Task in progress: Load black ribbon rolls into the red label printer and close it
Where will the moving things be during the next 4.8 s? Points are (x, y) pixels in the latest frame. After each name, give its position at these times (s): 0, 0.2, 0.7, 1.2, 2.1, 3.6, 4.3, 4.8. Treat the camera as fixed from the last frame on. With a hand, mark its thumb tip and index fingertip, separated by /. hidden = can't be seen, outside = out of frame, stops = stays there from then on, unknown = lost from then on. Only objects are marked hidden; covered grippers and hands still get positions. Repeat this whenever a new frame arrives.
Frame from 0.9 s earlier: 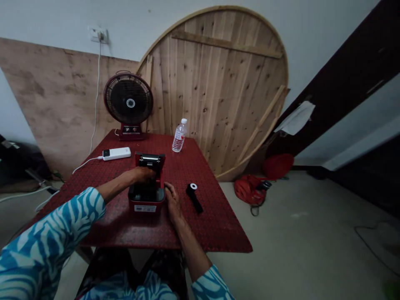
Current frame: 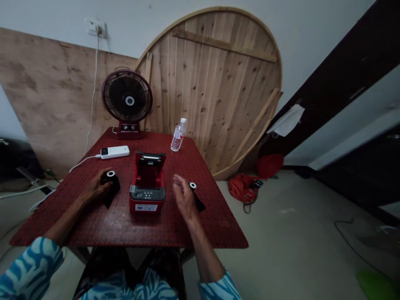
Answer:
black ribbon roll: (192, 187) (190, 189) (182, 199) (165, 207) (120, 143) (150, 203) (147, 178) (150, 181)
left hand: (115, 183)/(113, 172) (106, 176)/(104, 164) (151, 196)/(156, 188) (159, 213)/(163, 199) (120, 153)/(118, 142) (149, 211)/(158, 197) (148, 179)/(149, 168) (143, 179)/(153, 174)
right hand: (176, 185)/(174, 176) (189, 184)/(190, 176) (188, 200)/(183, 185) (173, 214)/(167, 193) (187, 203)/(183, 198) (157, 216)/(153, 197) (187, 209)/(183, 200) (190, 212)/(185, 206)

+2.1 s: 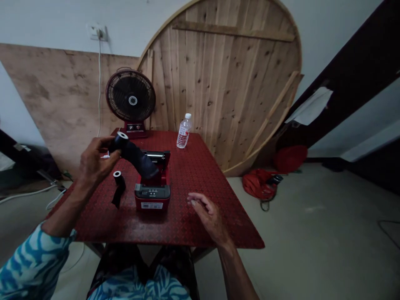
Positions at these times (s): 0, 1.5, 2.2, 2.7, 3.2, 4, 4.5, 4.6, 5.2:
red label printer with black lid: (153, 183) (153, 183) (153, 183) (153, 183) (153, 183) (153, 183) (146, 181) (143, 186) (147, 184)
black ribbon roll: (121, 142) (154, 201) (151, 176) (155, 179) (154, 178) hidden hidden hidden hidden
left hand: (122, 152)/(120, 142) (153, 209)/(162, 194) (152, 177)/(153, 166) (148, 177)/(158, 172) (151, 179)/(157, 175) (151, 193)/(154, 193) (151, 206)/(154, 200) (150, 208)/(154, 201) (142, 180)/(139, 167)
right hand: (192, 200)/(188, 196) (161, 214)/(156, 194) (195, 207)/(190, 197) (197, 210)/(192, 204) (197, 210)/(192, 204) (196, 210)/(191, 204) (177, 151)/(168, 154) (175, 158)/(167, 164) (168, 177)/(168, 169)

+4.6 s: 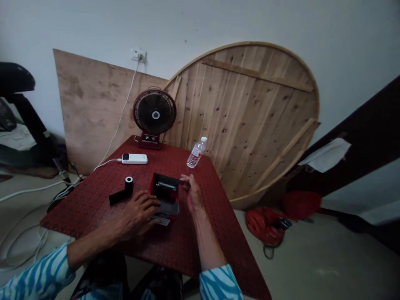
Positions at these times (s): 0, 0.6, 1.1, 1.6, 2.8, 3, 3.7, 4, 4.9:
black ribbon roll: hidden hidden hidden hidden hidden (163, 189) (169, 210) (170, 214) (206, 208)
left hand: (157, 220)/(162, 214) (154, 189)/(152, 177) (149, 197)/(152, 182) (148, 197)/(152, 181) (164, 193)/(165, 189) (163, 192)/(168, 188) (162, 211)/(166, 204) (162, 214)/(163, 210) (129, 184)/(128, 174)
right hand: (188, 175)/(179, 180) (178, 193)/(179, 185) (181, 199)/(177, 192) (182, 200)/(177, 194) (180, 200)/(176, 193) (181, 200)/(176, 193) (173, 215)/(169, 201) (168, 223)/(168, 207) (205, 210)/(207, 202)

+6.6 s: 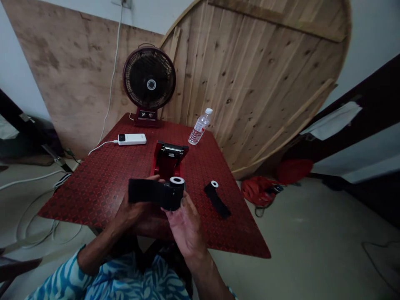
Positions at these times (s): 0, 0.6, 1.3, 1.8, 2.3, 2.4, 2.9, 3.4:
red label printer with black lid: (169, 163) (169, 163) (169, 163) (169, 163) (169, 163) (169, 163) (170, 174) (168, 179)
black ribbon roll: (174, 190) (156, 165) (163, 167) (165, 174) hidden hidden hidden hidden
left hand: (157, 195)/(161, 186) (158, 177)/(155, 164) (161, 174)/(162, 174) (169, 173)/(169, 168) (165, 184)/(169, 183) (162, 190)/(166, 190) (162, 201)/(167, 197) (152, 169)/(154, 163)
right hand: (183, 196)/(175, 188) (189, 207)/(185, 198) (204, 208)/(198, 204) (203, 209)/(197, 205) (202, 210)/(196, 205) (200, 207)/(194, 203) (192, 145)/(181, 148) (182, 174)/(182, 165)

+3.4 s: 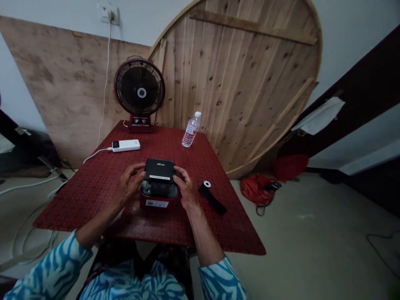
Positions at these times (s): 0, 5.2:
red label printer with black lid: (159, 182) (166, 177)
left hand: (144, 173)/(146, 168) (118, 166)/(119, 161)

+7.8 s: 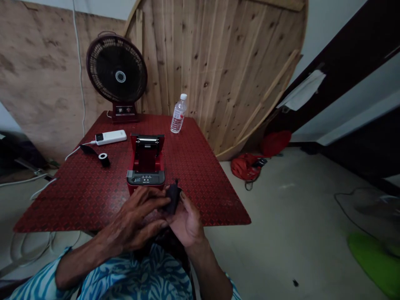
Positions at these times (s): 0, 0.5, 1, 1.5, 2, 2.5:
black ribbon roll: (172, 199) (157, 218) (145, 156) (147, 160) (146, 166) hidden
left hand: (162, 220)/(170, 204) (146, 223)/(161, 209) (145, 164)/(142, 161) (140, 165)/(143, 165) (147, 160)/(146, 158) (142, 183)/(145, 181)
right hand: (180, 192)/(168, 189) (158, 210)/(143, 227) (194, 194)/(189, 189) (192, 198)/(187, 193) stops

